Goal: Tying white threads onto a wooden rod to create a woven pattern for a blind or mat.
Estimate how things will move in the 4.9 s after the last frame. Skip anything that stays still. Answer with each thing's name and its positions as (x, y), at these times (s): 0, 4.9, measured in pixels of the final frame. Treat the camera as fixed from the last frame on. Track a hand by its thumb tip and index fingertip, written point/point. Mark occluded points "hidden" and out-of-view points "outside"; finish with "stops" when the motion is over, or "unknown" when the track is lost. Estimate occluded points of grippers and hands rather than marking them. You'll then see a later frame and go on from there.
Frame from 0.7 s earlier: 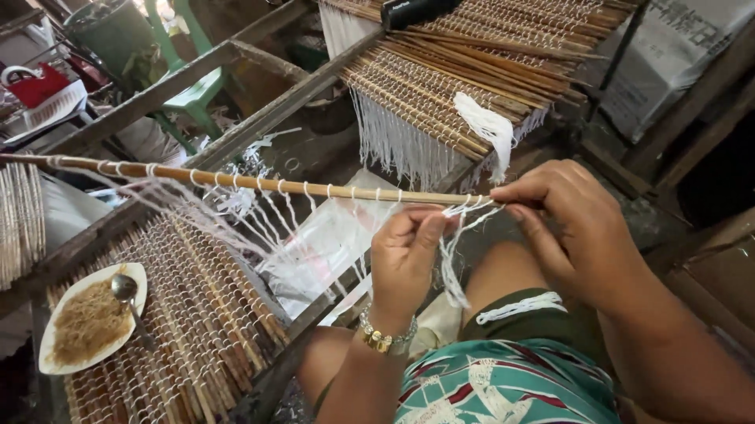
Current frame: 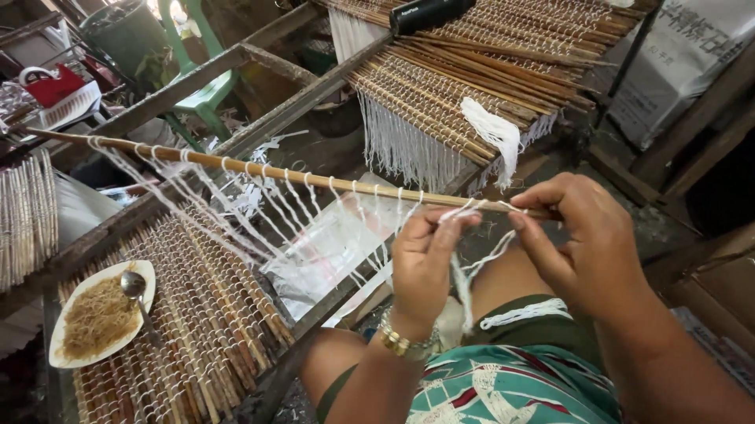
left hand: (460, 222)/(467, 218) (449, 339)/(455, 340)
right hand: (514, 214)/(519, 208) (442, 103)/(433, 88)

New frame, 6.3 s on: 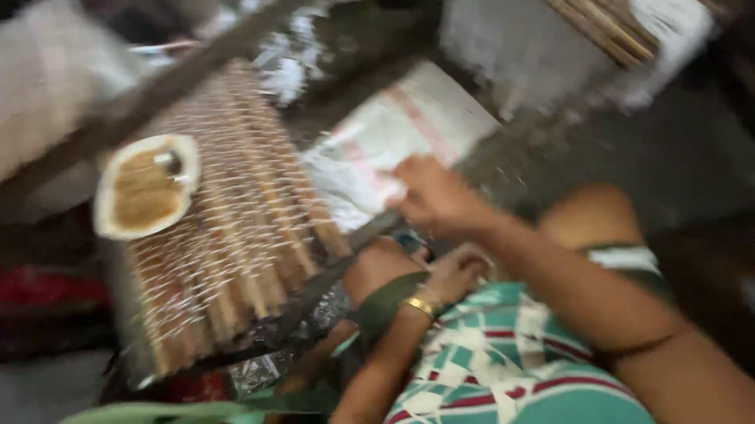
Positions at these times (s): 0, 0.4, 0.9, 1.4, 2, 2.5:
thick bundle of white threads: (675, 29) (674, 1) outside outside outside (680, 146)
thin bundle of white threads: (622, 257) (622, 257) (604, 264) (596, 249) (556, 179) hidden
left hand: (479, 265)/(485, 260) (537, 266)/(531, 268) (543, 275)/(536, 272) (511, 265)/(505, 267) (527, 142)/(521, 157) (587, 139)/(605, 147)
right hand: (396, 204)/(385, 175) outside (679, 20)/(674, 7) outside (737, 14)/outside outside

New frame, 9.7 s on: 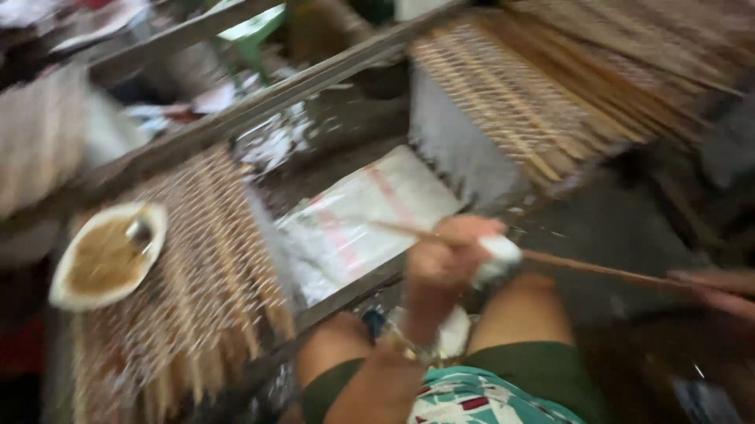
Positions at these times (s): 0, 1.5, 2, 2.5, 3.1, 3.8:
long wooden rod: (566, 264) (530, 280) (511, 274) (497, 265) (478, 272) (543, 277)
thick bundle of white threads: (495, 257) (546, 332) (539, 334) (540, 331) (543, 337) (586, 332)
left hand: (490, 246)/(495, 237) (507, 289)/(527, 294) (517, 300)/(530, 300) (531, 305)/(540, 303) (526, 312)/(540, 315) (451, 257)/(459, 260)
right hand: (681, 291)/(651, 279) (583, 304)/(572, 287) (598, 313)/(567, 284) (567, 304)/(560, 284) (537, 319)/(544, 293) (593, 303)/(590, 282)

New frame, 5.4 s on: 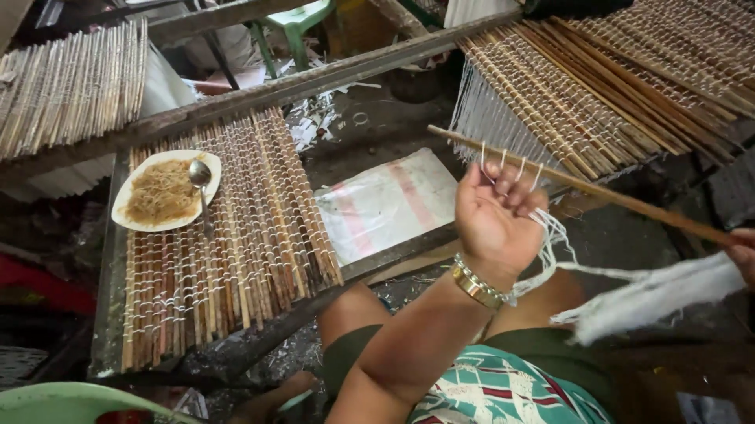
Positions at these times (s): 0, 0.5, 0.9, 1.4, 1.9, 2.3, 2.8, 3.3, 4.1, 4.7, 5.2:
long wooden rod: hidden hidden hidden (611, 142) (600, 152) (582, 142) (584, 148) (570, 150) (544, 152) (549, 164) (567, 171)
thick bundle of white threads: hidden hidden hidden (682, 254) (661, 267) (679, 276) (657, 293) (674, 288) (656, 282) (658, 286) (672, 290)
left hand: (476, 163)/(492, 170) (449, 184)/(465, 204) (710, 173)/(719, 170) (707, 226)/(705, 223) (676, 223)/(679, 220) (684, 238)/(689, 224) (639, 203)/(642, 207) (580, 174)/(578, 164) (672, 245)/(669, 230) (608, 212)/(589, 216) (534, 175)/(516, 173)

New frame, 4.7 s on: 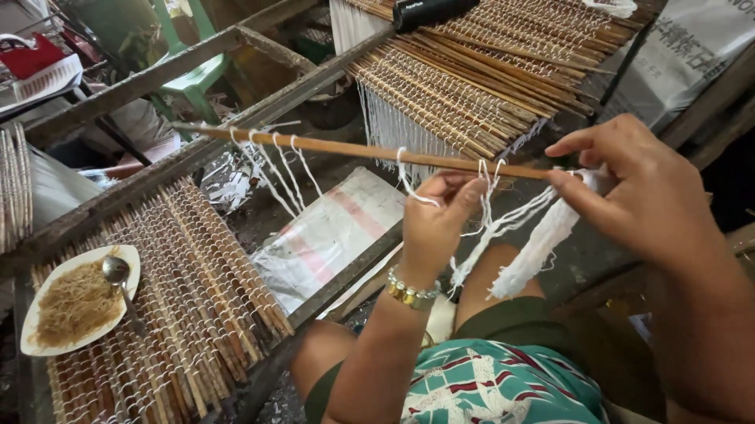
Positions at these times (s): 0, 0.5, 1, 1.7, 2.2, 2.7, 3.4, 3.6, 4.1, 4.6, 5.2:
long wooden rod: (425, 159) (446, 160) (437, 147) hidden hidden (488, 136) (398, 139) (414, 138) (398, 135) (396, 136) (403, 142)
thick bundle of white threads: (545, 236) (558, 234) (548, 237) hidden hidden (549, 216) (546, 236) (535, 235) (536, 236) (528, 242) (530, 242)
left hand: (480, 187)/(472, 194) (407, 175)/(400, 175) (448, 166)/(465, 187) (348, 155)/(371, 169) (372, 222)/(387, 223) (533, 144)/(550, 132) (524, 185)/(532, 183) (502, 174)/(525, 181) (527, 193)/(535, 190) (478, 174)/(485, 179) (535, 201)/(542, 207)

